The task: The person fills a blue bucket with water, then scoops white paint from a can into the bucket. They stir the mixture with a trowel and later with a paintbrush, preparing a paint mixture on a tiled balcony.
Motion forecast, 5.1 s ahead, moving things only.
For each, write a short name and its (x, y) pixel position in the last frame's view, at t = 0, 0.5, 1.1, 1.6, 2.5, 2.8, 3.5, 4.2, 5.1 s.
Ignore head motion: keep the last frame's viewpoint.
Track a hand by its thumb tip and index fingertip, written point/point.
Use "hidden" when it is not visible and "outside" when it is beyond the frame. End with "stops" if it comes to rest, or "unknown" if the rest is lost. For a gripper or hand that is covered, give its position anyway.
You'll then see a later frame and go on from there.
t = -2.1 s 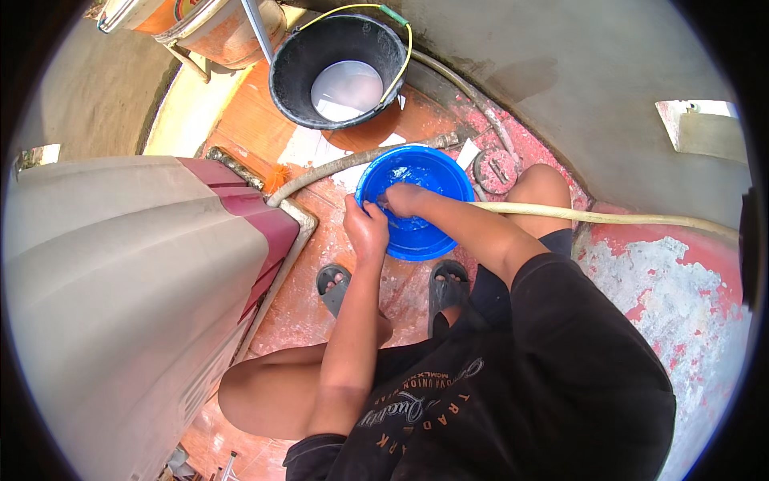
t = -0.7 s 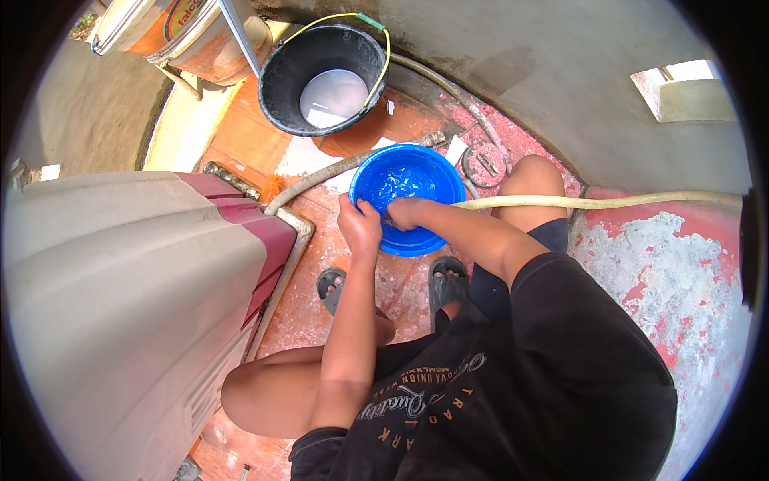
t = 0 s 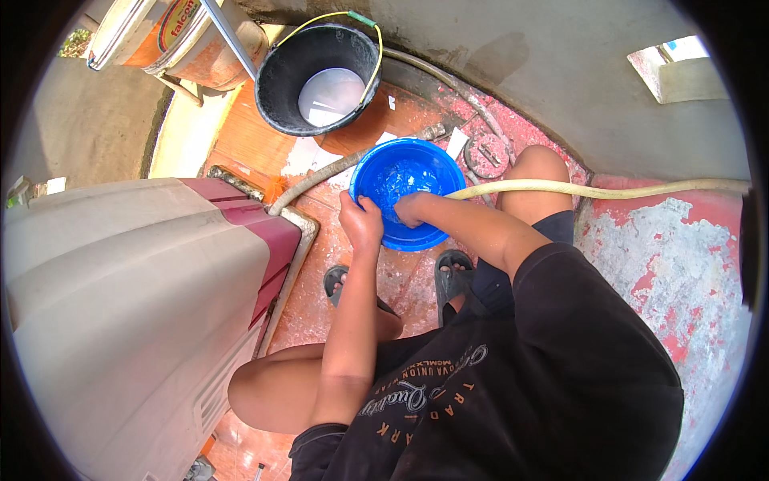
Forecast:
yellowish water hose: (565, 189) (571, 181) (576, 198) (578, 194) (576, 198) (589, 214) (587, 217) (574, 189) (576, 202)
right hand: (410, 220)/(408, 219) (411, 213)/(407, 208) (414, 202)/(413, 203) (405, 196)/(402, 195) (389, 188)/(393, 188) (404, 174)/(403, 176) (401, 204)/(400, 206) (409, 223)/(405, 218) (402, 220)/(403, 221)

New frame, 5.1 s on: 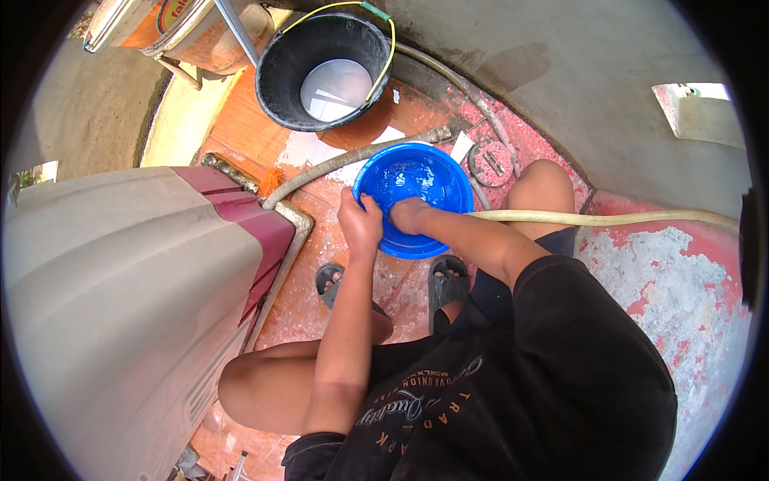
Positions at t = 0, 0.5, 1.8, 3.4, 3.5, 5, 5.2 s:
blue plastic bucket: (413, 198) (416, 194) (418, 192) (418, 189) (418, 181) (439, 122) (446, 78)
yellowish water hose: (577, 219) (585, 228) (580, 199) (554, 244) (552, 235) (572, 257) (571, 256)
left hand: (365, 192)/(363, 193) (367, 183)/(365, 185) (370, 184)/(367, 186) (385, 216)/(389, 217) (386, 210)/(392, 217) (366, 55)/(373, 79) (355, 26)/(393, 50)
right hand: (399, 222)/(400, 223) (397, 215)/(402, 212) (429, 219)/(430, 215) (439, 119)/(451, 111) (465, 95)/(478, 96) (543, 94)/(538, 107) (560, 92)/(555, 100)

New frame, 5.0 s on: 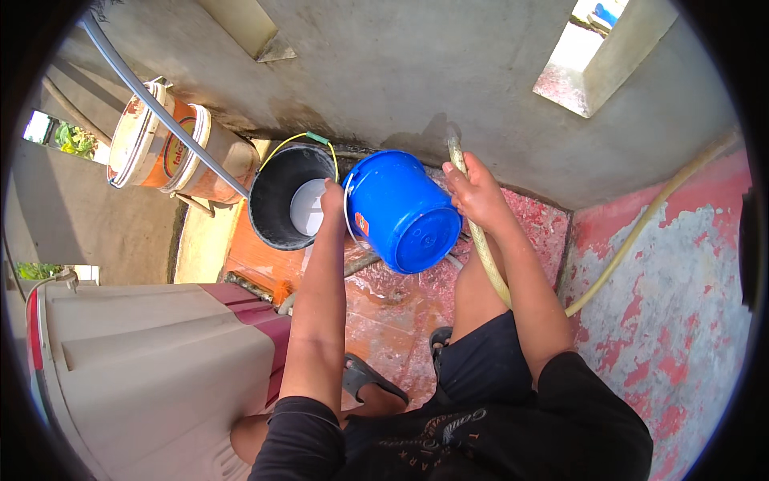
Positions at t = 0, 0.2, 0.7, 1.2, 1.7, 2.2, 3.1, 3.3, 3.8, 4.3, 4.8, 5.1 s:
blue plastic bucket: (402, 212) (390, 174) (366, 251) (393, 304) (398, 311) (398, 311) (403, 310) stops
yellowish water hose: (505, 296) (506, 295) (511, 288) (490, 315) (589, 276) (597, 251) (534, 282) (507, 291) (514, 292) stops
left hand: (326, 175)/(340, 191) (305, 157)/(343, 164) (369, 306)/(369, 296) (406, 349)/(406, 333) (358, 309)/(350, 297) (360, 307)/(354, 298) (364, 303)/(360, 298) (365, 303)/(360, 297) (364, 302)/(359, 299) (366, 304)/(362, 303) (367, 304)/(359, 292) (368, 303)/(363, 303)
right hand: (443, 163)/(450, 174) (453, 154)/(456, 162) (445, 160)/(451, 169) (412, 245)/(412, 241) (412, 310)/(416, 307) (422, 311)/(424, 306) (420, 321)/(421, 317) (393, 314)/(396, 308) (423, 320)/(429, 306) (425, 311)/(429, 307) (430, 314)/(434, 313) (415, 329)/(420, 324)

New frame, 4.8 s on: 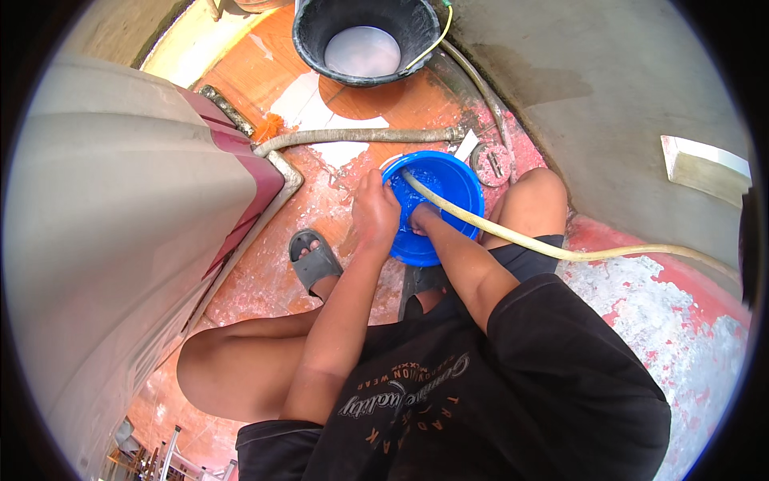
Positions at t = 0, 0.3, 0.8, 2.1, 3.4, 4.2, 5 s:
blue plastic bucket: (430, 208) (430, 208) (429, 207) (434, 214) (440, 214) (443, 211) (436, 194)
yellowish water hose: (561, 254) (561, 254) (636, 258) (584, 247) (580, 260) (570, 286) (561, 287)
left hand: (385, 184)/(381, 167) (386, 184)/(381, 181) (386, 182)/(381, 180) (394, 186)/(391, 182) (399, 183)/(396, 183) (400, 183)/(400, 178) (389, 172)/(385, 165)
right hand: (413, 223)/(414, 224) (408, 234)/(412, 230) (430, 222)/(428, 218) (415, 229)/(415, 227) (438, 226)/(437, 225) (403, 198)/(404, 197) (545, 112)/(554, 111)

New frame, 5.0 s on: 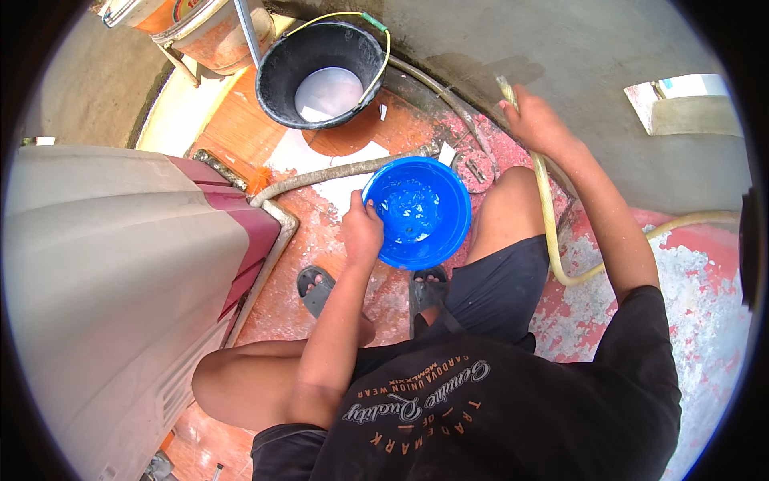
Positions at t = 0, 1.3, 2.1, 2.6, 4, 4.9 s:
blue plastic bucket: (417, 213) (311, 154) (277, 124) (274, 97) hidden hidden
yellowish water hose: (564, 279) (628, 190) (628, 190) (628, 190) (628, 190) hidden
left hand: (369, 202)/(364, 196) (338, 168)/(355, 165) (337, 158)/(360, 153) (331, 120)/(369, 127) unknown
right hand: (498, 106)/(510, 103) (474, 123)/(469, 110) unknown

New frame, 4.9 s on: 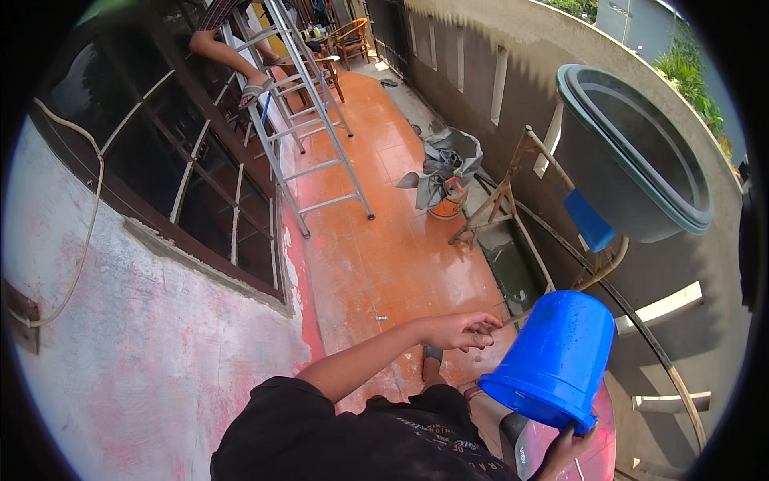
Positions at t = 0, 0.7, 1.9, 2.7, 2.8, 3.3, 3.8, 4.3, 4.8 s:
blue plastic bucket: (553, 358) (374, 168) (363, 75) (355, 48) (355, 48) (351, 39) (348, 51) (353, 70) (352, 73)
left hand: (491, 340)/(499, 327) (351, 179)/(349, 177) (354, 79)/(354, 80) (350, 50)/(349, 52) (350, 50)/(349, 52) (344, 42)/(344, 42) (343, 52)/(342, 54) (347, 71)/(347, 73) (345, 73)/(345, 77)
right hand: (577, 418)/(586, 410) (426, 163)/(427, 167) (418, 90)/(418, 93) (395, 38)/(395, 40) (384, 29)/(384, 31) (401, 59)/(402, 62) (370, 31)/(369, 33) (345, 54)/(345, 55) (346, 55)/(346, 56)

